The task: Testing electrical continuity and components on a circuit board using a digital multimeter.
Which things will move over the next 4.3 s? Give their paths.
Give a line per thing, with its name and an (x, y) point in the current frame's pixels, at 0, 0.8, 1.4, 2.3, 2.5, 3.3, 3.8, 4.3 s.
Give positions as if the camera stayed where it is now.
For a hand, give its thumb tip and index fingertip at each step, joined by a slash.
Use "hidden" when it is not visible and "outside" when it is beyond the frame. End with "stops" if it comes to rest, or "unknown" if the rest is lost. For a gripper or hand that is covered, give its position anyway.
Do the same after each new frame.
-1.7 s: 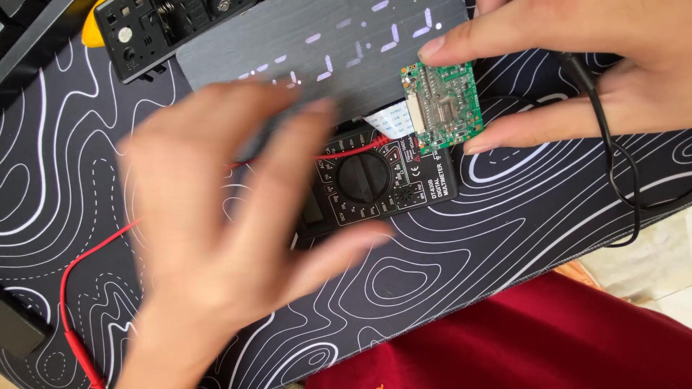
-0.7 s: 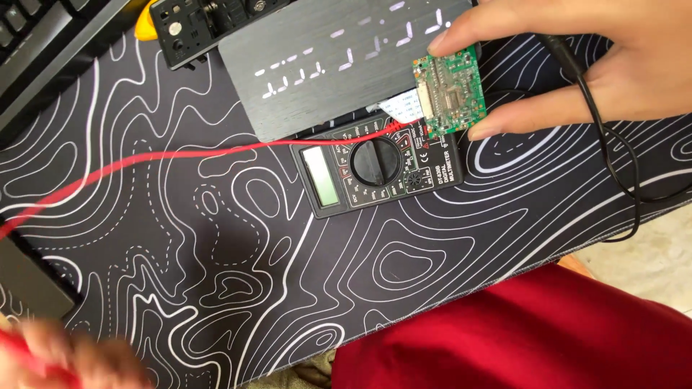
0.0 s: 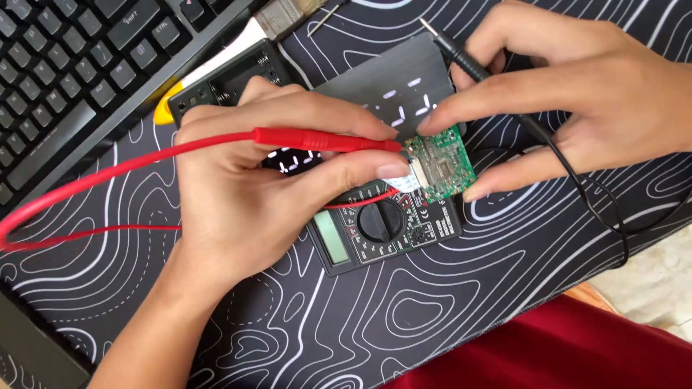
red multimeter probe: (327, 140) (347, 174) (319, 154) (390, 183) (390, 187) (383, 195) (378, 199) (359, 219)
black multimeter probe: (489, 84) (485, 84) (499, 106) (494, 92) (495, 96) (491, 93) (491, 94) (582, 86)
small green circuit board: (440, 163) (440, 162) (448, 155) (441, 160) (440, 161) (440, 159) (438, 152) (436, 144)
left hand: (402, 163)/(386, 156) (397, 171)/(394, 148) (387, 159)/(382, 139) (427, 181)/(402, 162) (429, 177)/(406, 164) (420, 178)/(402, 161) (421, 171)/(406, 152) (415, 172)/(407, 154)
right hand: (482, 196)/(435, 121) (480, 195)/(433, 122) (476, 208)/(442, 128) (457, 196)/(436, 115) (459, 201)/(433, 117) (459, 197)/(431, 118) (461, 201)/(432, 120) (510, 124)/(471, 95)

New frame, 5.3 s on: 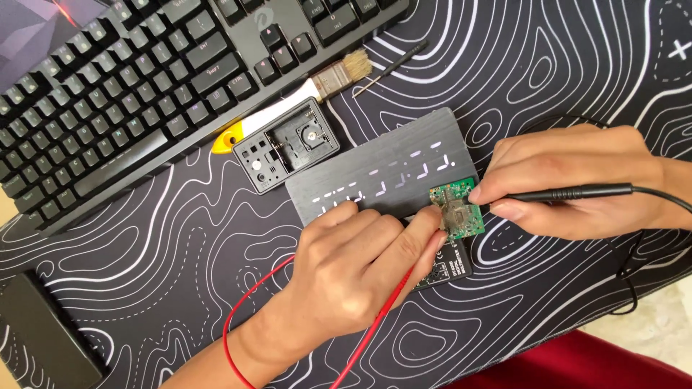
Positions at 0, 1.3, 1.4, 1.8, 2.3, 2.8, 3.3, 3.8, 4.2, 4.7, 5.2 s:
black multimeter probe: (557, 194) (600, 128) (683, 54) outside outside outside outside outside outside outside outside
small green circuit board: (456, 210) (453, 218) (455, 220) stops
left hand: (440, 228)/(435, 210) (440, 232)/(431, 219) (440, 235)/(429, 222) (443, 236)/(430, 229) (441, 236)/(429, 226) (442, 242)/(429, 233) (442, 241)/(430, 231) stops
right hand: (495, 213)/(475, 198) (540, 139)/(515, 146) (593, 23)/(555, 57) outside outside outside outside outside outside outside outside

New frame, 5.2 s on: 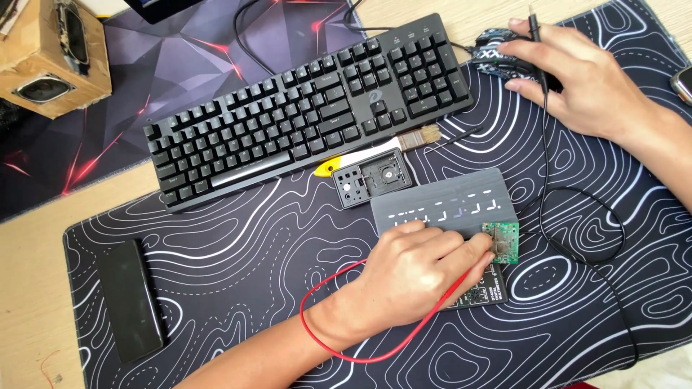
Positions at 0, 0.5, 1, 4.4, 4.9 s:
black multimeter probe: (538, 52) (539, 52) (553, 36) (493, 161) (493, 161)
black patterned computer mouse: (516, 57) (514, 53) (527, 50) (513, 72) (513, 72)
right hand: (512, 88)/(505, 47) (518, 84)/(507, 40) (524, 80)/(519, 19) unknown

